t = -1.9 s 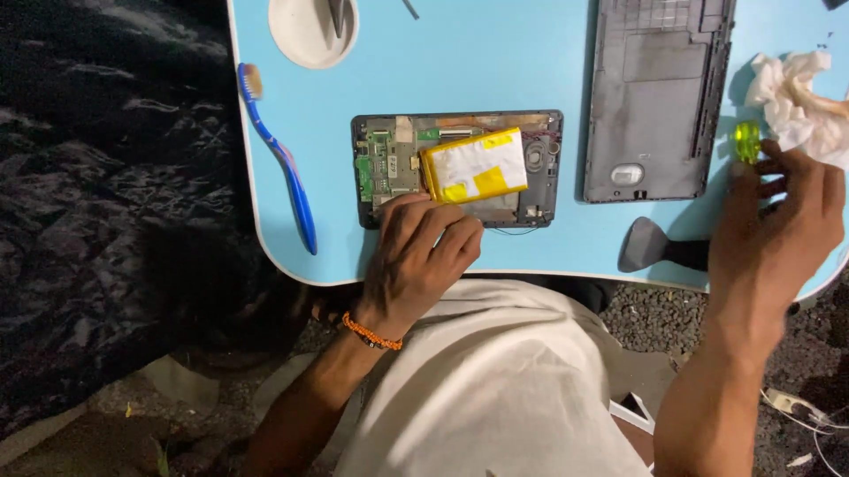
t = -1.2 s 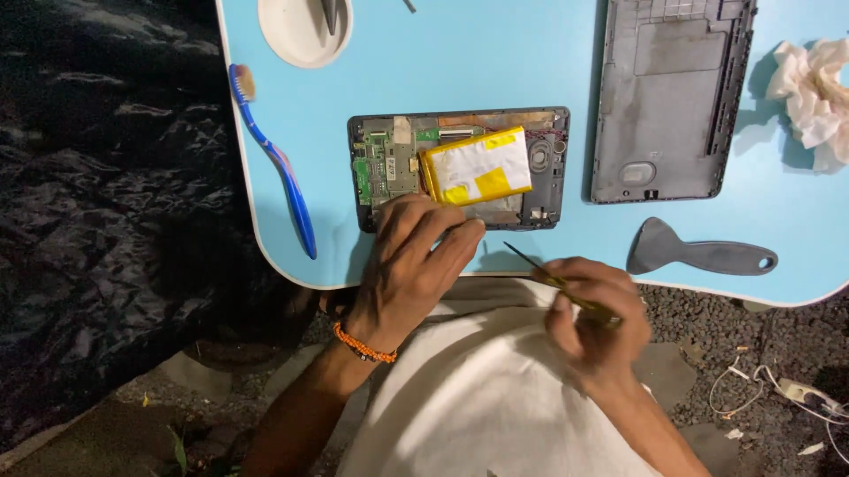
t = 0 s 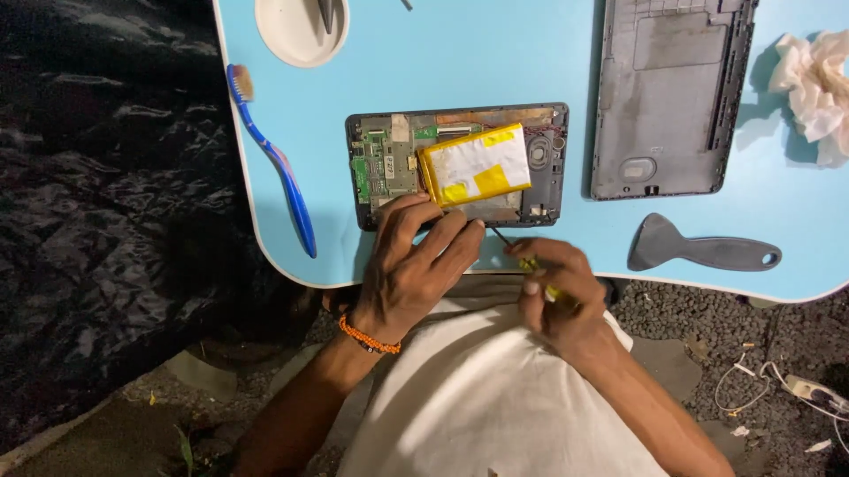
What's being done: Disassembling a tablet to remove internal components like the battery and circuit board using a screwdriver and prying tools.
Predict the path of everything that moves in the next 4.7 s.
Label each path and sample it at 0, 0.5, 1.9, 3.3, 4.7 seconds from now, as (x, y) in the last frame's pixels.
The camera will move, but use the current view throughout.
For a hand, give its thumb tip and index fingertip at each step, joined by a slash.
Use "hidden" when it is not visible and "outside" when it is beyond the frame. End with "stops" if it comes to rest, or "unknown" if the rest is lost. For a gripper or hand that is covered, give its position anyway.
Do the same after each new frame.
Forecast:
yellow-green handled screwdriver: (533, 266) (554, 216) (605, 278) (575, 272) (572, 292)
left hand: (474, 225)/(477, 225) (482, 222)/(473, 230) (470, 228)/(472, 225) (516, 225)/(506, 226) (504, 236)/(516, 224)
right hand: (529, 279)/(533, 291) (562, 207)/(561, 201) (602, 283)/(626, 276) (579, 274)/(588, 274) (569, 311)/(573, 303)

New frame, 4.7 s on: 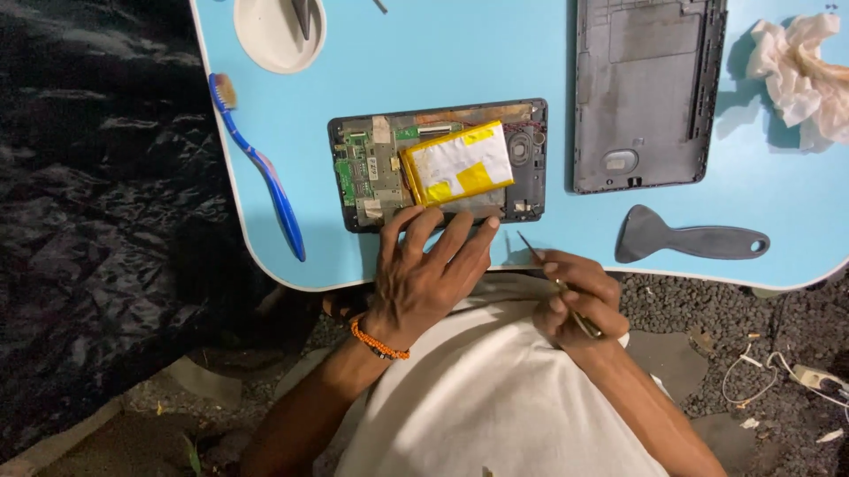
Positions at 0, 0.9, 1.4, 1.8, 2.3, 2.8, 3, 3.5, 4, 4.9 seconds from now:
yellow-green handled screwdriver: (558, 284) (561, 275) (557, 275) (559, 276) (566, 274) (564, 273) (564, 275) (577, 265) (600, 218) (597, 255)
left hand: (484, 231)/(494, 218) (485, 233)/(495, 220) (484, 235)/(494, 221) (501, 232)/(502, 221) (520, 215)/(507, 219) (523, 212)/(502, 222) (525, 215)/(504, 225) (522, 213)/(506, 222) stops
right hand: (556, 303)/(560, 295) (558, 289)/(558, 285) (556, 293)/(555, 289) (555, 296)/(557, 288) (564, 287)/(562, 287) (564, 284)/(562, 286) (560, 285)/(560, 288) (582, 272)/(583, 271) (617, 206)/(608, 203) (619, 252)/(609, 252)

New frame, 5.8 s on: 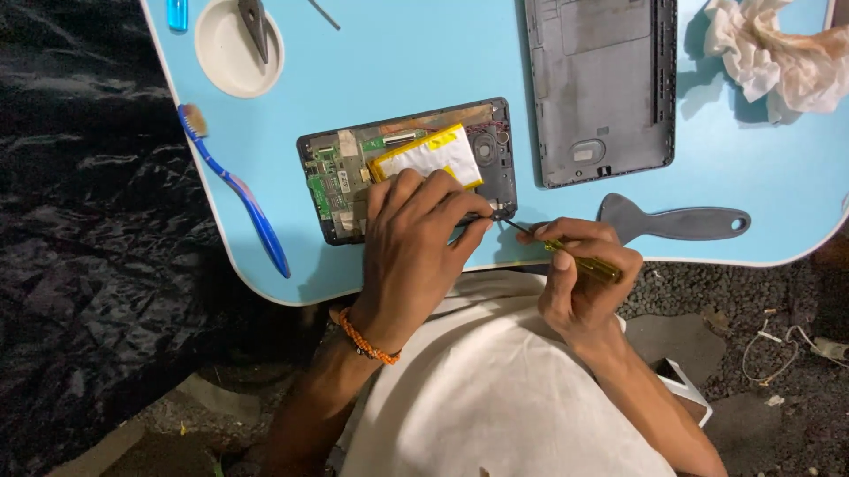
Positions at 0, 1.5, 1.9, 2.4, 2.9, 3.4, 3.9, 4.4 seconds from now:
yellow-green handled screwdriver: (558, 248) (550, 261) (541, 261) (508, 267) (493, 268) stops
left hand: (490, 217)/(483, 214) (476, 246)/(483, 224) (463, 255)/(464, 230) (424, 258)/(425, 234) (417, 236)/(408, 229) (418, 230)/(410, 233) (415, 225)/(408, 235) (410, 224)/(408, 236)
right hand: (565, 247)/(568, 246) (548, 267)/(558, 266) (541, 267)/(548, 268) (508, 274)/(514, 278) (490, 279)/(499, 279) (482, 273)/(491, 273) (485, 277)/(496, 279) (485, 278)/(495, 284)

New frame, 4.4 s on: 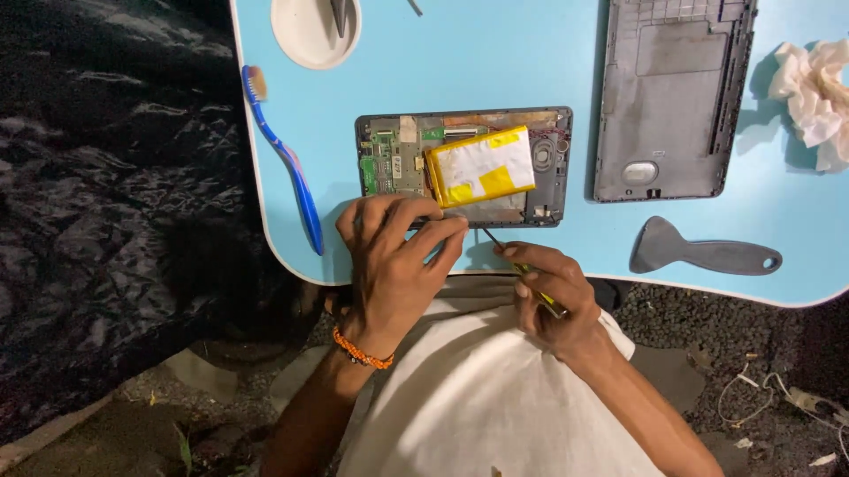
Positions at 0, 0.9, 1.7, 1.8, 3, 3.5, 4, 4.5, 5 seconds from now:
yellow-green handled screwdriver: (523, 270) (519, 272) (517, 269) (515, 270) (514, 270) (503, 270) (494, 270) stops
left hand: (463, 216)/(461, 227) (457, 245)/(468, 228) (445, 255)/(448, 234) (446, 254)/(449, 230) (450, 220)/(443, 221) (447, 221)/(444, 222) (446, 220)/(445, 220) (447, 220)/(444, 222) (445, 219)/(442, 214)
right hand: (519, 281)/(524, 288) (516, 282)/(521, 288) (512, 283)/(512, 283) (506, 279)/(512, 277) (509, 278)/(515, 279) (507, 290)/(490, 266) (495, 291)/(481, 264) (500, 289)/(483, 262) (491, 287)/(481, 276)

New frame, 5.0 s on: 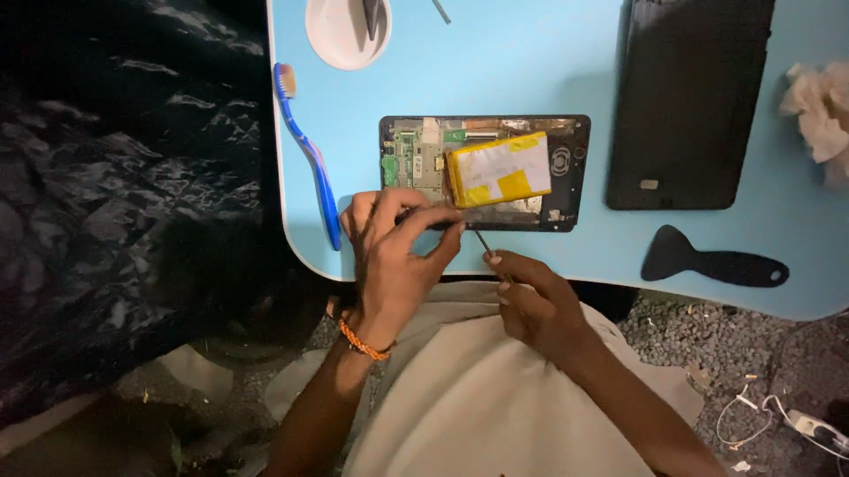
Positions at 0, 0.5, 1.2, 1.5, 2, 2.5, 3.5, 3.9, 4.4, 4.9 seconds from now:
yellow-green handled screwdriver: (501, 272) (508, 273) (511, 276) (547, 292) (678, 259) (620, 130) (593, 174) stops
left hand: (463, 217)/(461, 213) (464, 218)/(462, 217) (478, 225)/(478, 224) (484, 223)/(480, 226) (472, 233)/(469, 226) (469, 231)/(467, 229) (466, 230)/(471, 225) (455, 221)/(424, 172) (460, 218)/(430, 166) (462, 225)/(435, 172)
right hand: (501, 289)/(493, 276) (510, 285)/(512, 288) (509, 285)/(507, 291) (552, 309)/(554, 311) (654, 241)/(669, 261) (615, 173)/(604, 133) (498, 257)/(489, 226) (504, 249)/(480, 228) (491, 250)/(476, 225) (493, 244)/(492, 240)

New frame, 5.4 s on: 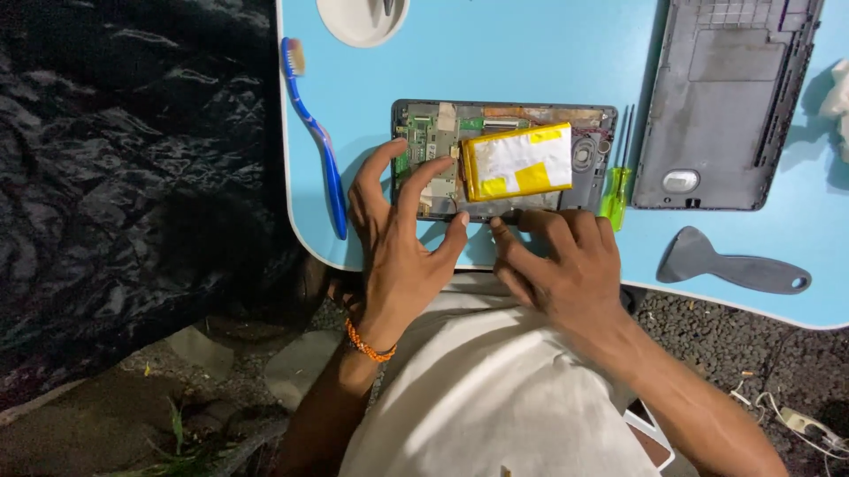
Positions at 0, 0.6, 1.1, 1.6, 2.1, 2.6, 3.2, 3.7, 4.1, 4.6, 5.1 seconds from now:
left hand: (465, 209)/(452, 158) (472, 217)/(446, 158) (475, 218)/(447, 157) (475, 216)/(447, 157) (468, 222)/(468, 199) (474, 221)/(463, 200) stops
right hand: (504, 246)/(508, 239) (503, 253)/(497, 227) (507, 255)/(496, 219) (514, 245)/(505, 219) (506, 236)/(507, 213) (496, 227)/(506, 212) (493, 229)/(503, 219) (491, 232)/(502, 216) (492, 229)/(505, 217) (506, 248)/(512, 228) (605, 234)/(631, 214)

